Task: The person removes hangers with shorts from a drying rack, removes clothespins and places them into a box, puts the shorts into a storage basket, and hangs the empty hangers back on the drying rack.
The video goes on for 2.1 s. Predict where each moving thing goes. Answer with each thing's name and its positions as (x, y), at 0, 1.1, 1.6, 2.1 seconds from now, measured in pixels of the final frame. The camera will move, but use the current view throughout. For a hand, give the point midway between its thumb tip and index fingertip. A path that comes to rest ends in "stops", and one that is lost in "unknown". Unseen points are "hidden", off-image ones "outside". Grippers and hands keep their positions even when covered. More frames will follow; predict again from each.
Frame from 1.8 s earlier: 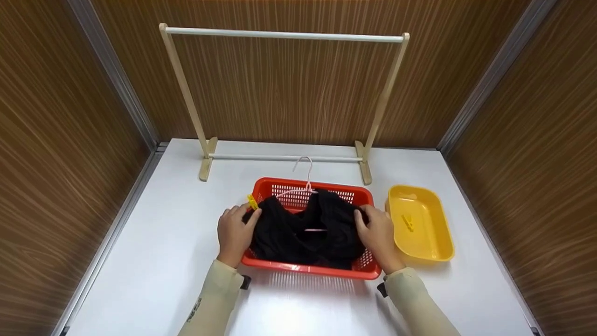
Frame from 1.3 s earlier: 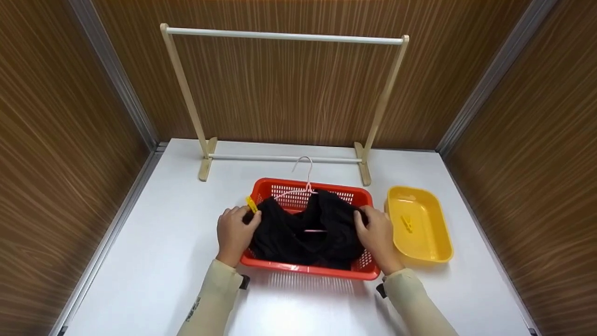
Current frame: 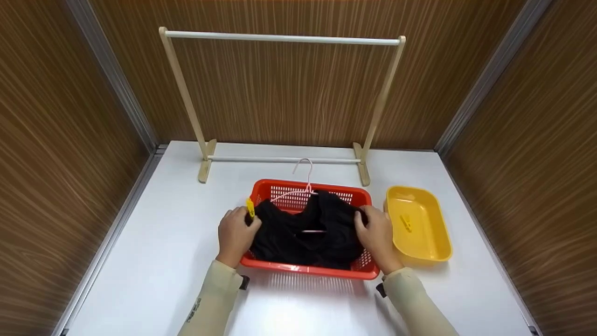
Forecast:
right hand: (362, 209) (261, 201) stops

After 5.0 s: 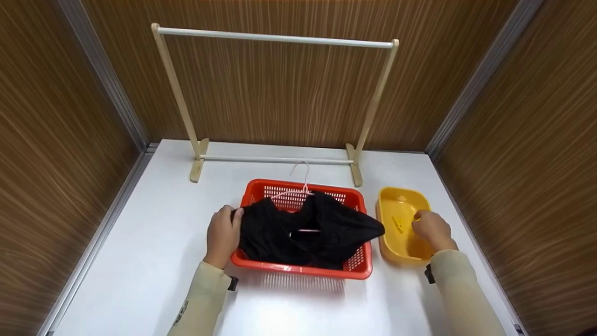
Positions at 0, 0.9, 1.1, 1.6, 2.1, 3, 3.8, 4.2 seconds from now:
left hand: (245, 211) (243, 209) (244, 209) (258, 214) (259, 215) (258, 215) (258, 213) (263, 206)
right hand: (422, 218) (357, 208) stops

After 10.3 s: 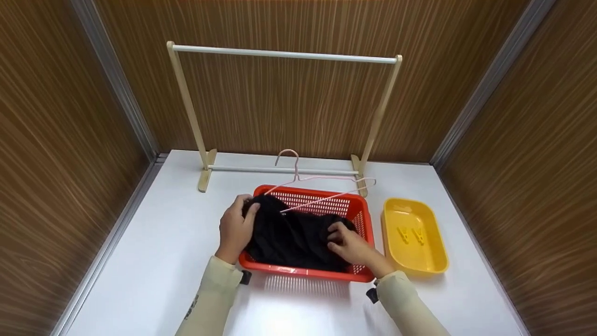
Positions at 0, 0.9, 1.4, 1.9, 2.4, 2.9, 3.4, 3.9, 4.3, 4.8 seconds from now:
pink wire hanger: (299, 192) (302, 197) (306, 202) (307, 208) (309, 212) (313, 211) (315, 209) (317, 207) (325, 207) (340, 204)
left hand: (262, 199) (264, 201) (268, 204) (268, 205) (271, 206) (274, 205) (270, 202) (258, 199) (248, 201) (248, 204)
right hand: (333, 236) (348, 218) (360, 198) (359, 204) (355, 211) (358, 212) (361, 211) (363, 210) (374, 209) (389, 211)

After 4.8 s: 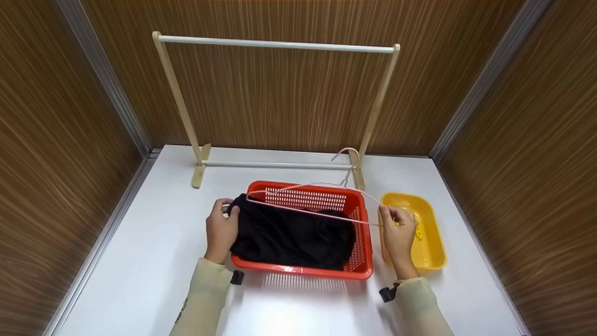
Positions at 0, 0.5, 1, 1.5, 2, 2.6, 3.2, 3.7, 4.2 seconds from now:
black shorts: (290, 234) (299, 236) stops
pink wire hanger: (336, 200) (317, 205) (311, 211) (311, 210) (309, 215) (309, 210) (308, 209) (311, 201) (311, 202)
left hand: (241, 201) (267, 213) (286, 233) (272, 224) (266, 217) (249, 214) stops
right hand: (386, 207) (365, 210) (358, 211) (358, 211) (357, 212) (355, 206) (357, 206) stops

